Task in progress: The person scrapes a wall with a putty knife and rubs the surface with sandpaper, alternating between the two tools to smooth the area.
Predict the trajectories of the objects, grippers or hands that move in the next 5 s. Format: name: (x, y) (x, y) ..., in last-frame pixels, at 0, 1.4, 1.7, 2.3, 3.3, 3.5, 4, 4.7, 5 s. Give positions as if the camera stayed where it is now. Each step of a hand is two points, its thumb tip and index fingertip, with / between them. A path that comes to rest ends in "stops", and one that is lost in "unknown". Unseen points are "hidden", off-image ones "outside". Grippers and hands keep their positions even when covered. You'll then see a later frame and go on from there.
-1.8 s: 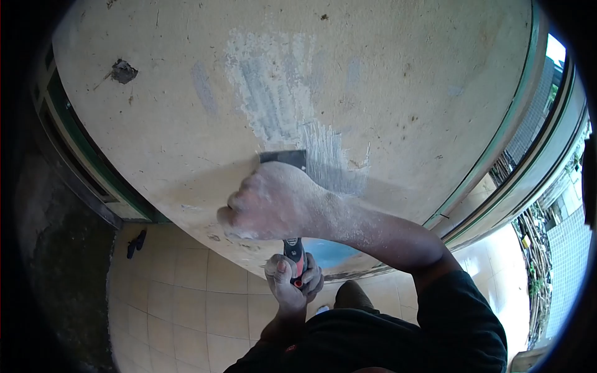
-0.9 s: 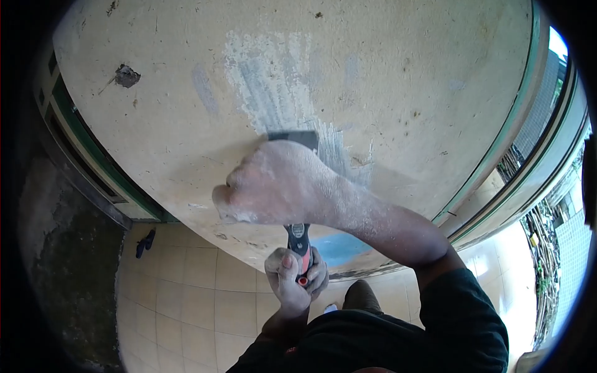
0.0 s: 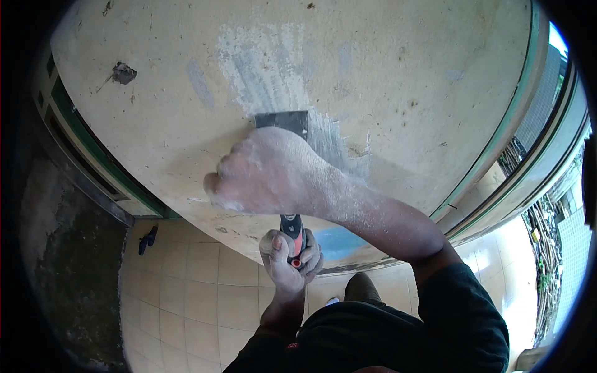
putty knife with black and orange handle: (290, 220) (304, 232) (301, 239) (290, 235) (295, 219) (295, 235) (289, 251) (318, 287) (333, 306)
left hand: (270, 235)/(292, 253) (293, 250)/(305, 257) (286, 255)/(300, 265) (275, 248)/(293, 260) (291, 233)/(302, 247) (293, 251)/(304, 260) (283, 269)/(293, 279) (320, 295)/(322, 300) (331, 317)/(332, 322)
right hand: (238, 186)/(246, 179) (255, 207)/(264, 197) (256, 208)/(264, 200) (235, 204)/(243, 196) (244, 187)/(257, 180) (245, 202)/(261, 203) (248, 228)/(264, 227) (336, 291)/(351, 271) (327, 307)/(316, 314)

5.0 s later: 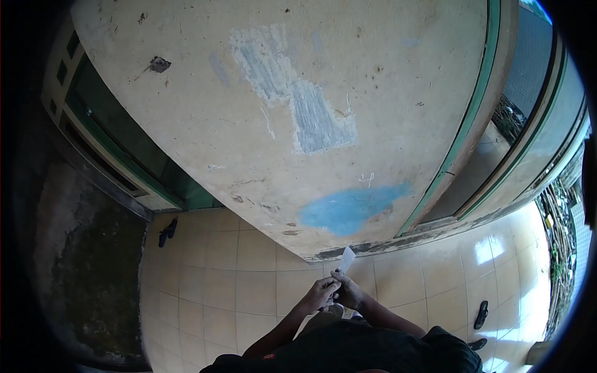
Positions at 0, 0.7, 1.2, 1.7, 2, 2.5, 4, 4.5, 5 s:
putty knife with black and orange handle: (340, 271) (281, 267) (299, 264) (347, 212) (338, 170) (345, 189) (436, 238) stops
folded piece of sandpaper: hidden hidden (269, 274) (278, 256) (276, 247) (273, 241) (298, 89) (306, 87) (329, 125)
left hand: (338, 282)/(339, 287) (296, 282)/(300, 288) (267, 259)/(271, 266) (282, 236)/(287, 242) (281, 229)/(286, 235) (272, 225)/(280, 229) (302, 97)/(299, 103) (314, 104)/(310, 102) (336, 129)/(331, 131)
right hand: (334, 272)/(324, 279) (282, 267)/(287, 277) (296, 280)/(293, 274) (354, 223)/(359, 198) (341, 183)/(345, 160) (349, 199)/(352, 177) (438, 249)/(438, 233) (442, 247)/(438, 233) (444, 245)/(440, 232)

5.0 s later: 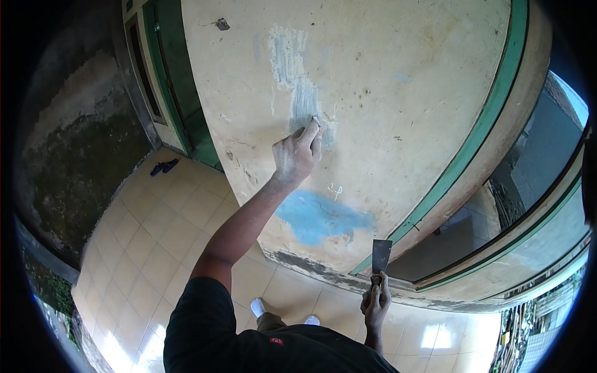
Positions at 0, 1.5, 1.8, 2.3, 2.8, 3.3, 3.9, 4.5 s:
putty knife with black and orange handle: (377, 276) (300, 236) (283, 238) (227, 217) (208, 218) (222, 167) (224, 167) (223, 153)
folded piece of sandpaper: (315, 121) (318, 244) (315, 244) (329, 149) (307, 110) (243, 158) (243, 163) (232, 164)
left hand: (319, 127)/(315, 127) (319, 234)/(317, 247) (299, 239)/(304, 242) (241, 222)/(239, 222) (217, 221)/(211, 221) (231, 172)/(236, 170) (232, 180)/(229, 176) (233, 152)/(232, 157)
right hand: (377, 288)/(380, 274) (322, 233)/(325, 216) (315, 240)/(312, 238) (325, 168)/(331, 169) (304, 111)/(307, 108) (236, 158)/(246, 150) (250, 159)/(245, 170) (240, 159)/(256, 143)

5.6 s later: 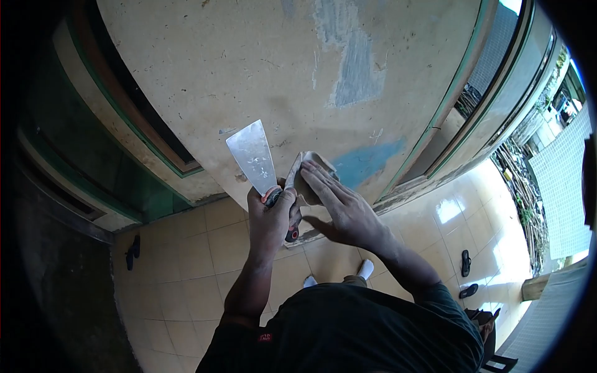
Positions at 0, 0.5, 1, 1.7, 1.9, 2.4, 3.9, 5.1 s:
putty knife with black and orange handle: (271, 194) (285, 193) (281, 227) (211, 242) (235, 252) (255, 288) (318, 237) (318, 163)
folded piece of sandpaper: (311, 175) (301, 173) (382, 132) (376, 43) (370, 53) (385, 22) (362, 214) (368, 111)
left hand: (292, 188)/(291, 189) (307, 181)/(299, 175) (302, 203)/(306, 203) (215, 231)/(225, 235) (237, 246)/(242, 252) (262, 284)/(264, 287) (320, 243)/(324, 238) (324, 182)/(335, 175)
right hand: (315, 212)/(306, 174) (320, 189)/(312, 179) (398, 136)/(395, 124) (343, 65)/(370, 41) (343, 69)/(370, 44) (366, 38)/(377, 10) (365, 215)/(372, 194) (385, 167)/(356, 139)

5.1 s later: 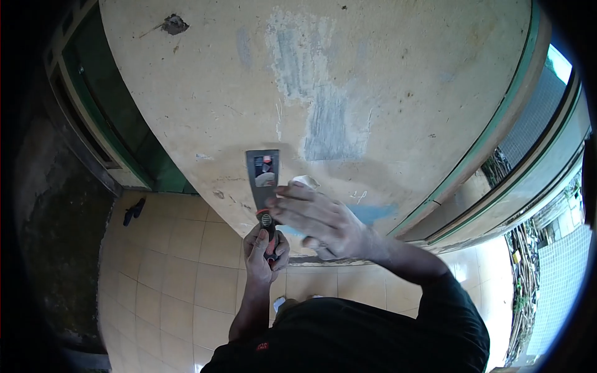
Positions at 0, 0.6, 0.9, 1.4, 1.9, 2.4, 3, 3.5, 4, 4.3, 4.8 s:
putty knife with black and orange handle: (265, 214) (284, 232) (277, 221) (290, 222) (285, 202) (287, 211) (281, 203) (284, 207) (282, 197) (287, 200) (281, 198)
folded piece of sandpaper: (303, 186) (308, 236) (302, 250) (300, 250) (291, 246) (292, 251) (282, 247) (287, 252) (288, 247) (295, 248) (285, 249)
left hand: (262, 232)/(280, 229) (282, 239)/(301, 235) (285, 226)/(295, 235) (310, 228)/(306, 213) (299, 220)/(297, 212) (299, 227)/(296, 221) (288, 225)/(289, 204) (279, 227)/(276, 234) (271, 224)/(272, 236) (278, 218)/(276, 237) (264, 217)/(267, 237)
right hand: (296, 249)/(278, 212) (323, 241)/(324, 219) (320, 274)/(313, 252) (252, 208)/(281, 197) (254, 183)/(261, 178) (260, 189)/(252, 182) (251, 181)/(259, 174) (258, 182)/(260, 174) (252, 175)/(262, 167) (254, 180)/(264, 173) (251, 171)/(261, 165)

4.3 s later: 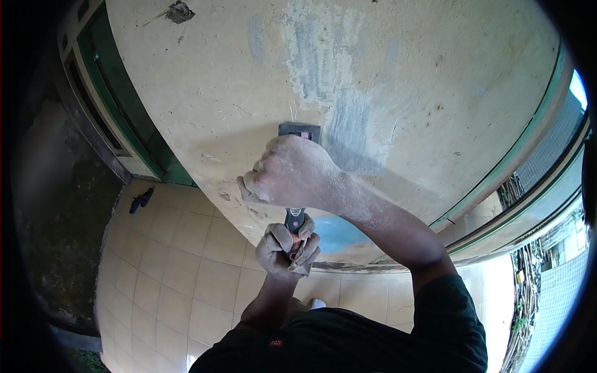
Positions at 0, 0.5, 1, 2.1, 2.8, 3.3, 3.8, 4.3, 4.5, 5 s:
putty knife with black and orange handle: (295, 213) (289, 210) (296, 214) (291, 200) (291, 202) (293, 204) (295, 207) (293, 191) (296, 195) (294, 199)
left hand: (284, 231)/(280, 250) (268, 229)/(270, 251) (280, 231)/(282, 255) (271, 217)/(274, 243) (271, 219)/(273, 244) (271, 222)/(273, 246) (276, 225)/(278, 250) (271, 212)/(274, 239) (272, 214)/(276, 241) (272, 219)/(275, 246)
right hand: (260, 188)/(272, 181) (258, 178)/(269, 173) (261, 185)/(272, 179) (254, 171)/(268, 167) (255, 170)/(271, 163) (259, 166)/(273, 163) (255, 173)/(276, 169) (250, 155)/(274, 154) (252, 156)/(279, 155) (251, 161)/(278, 160)

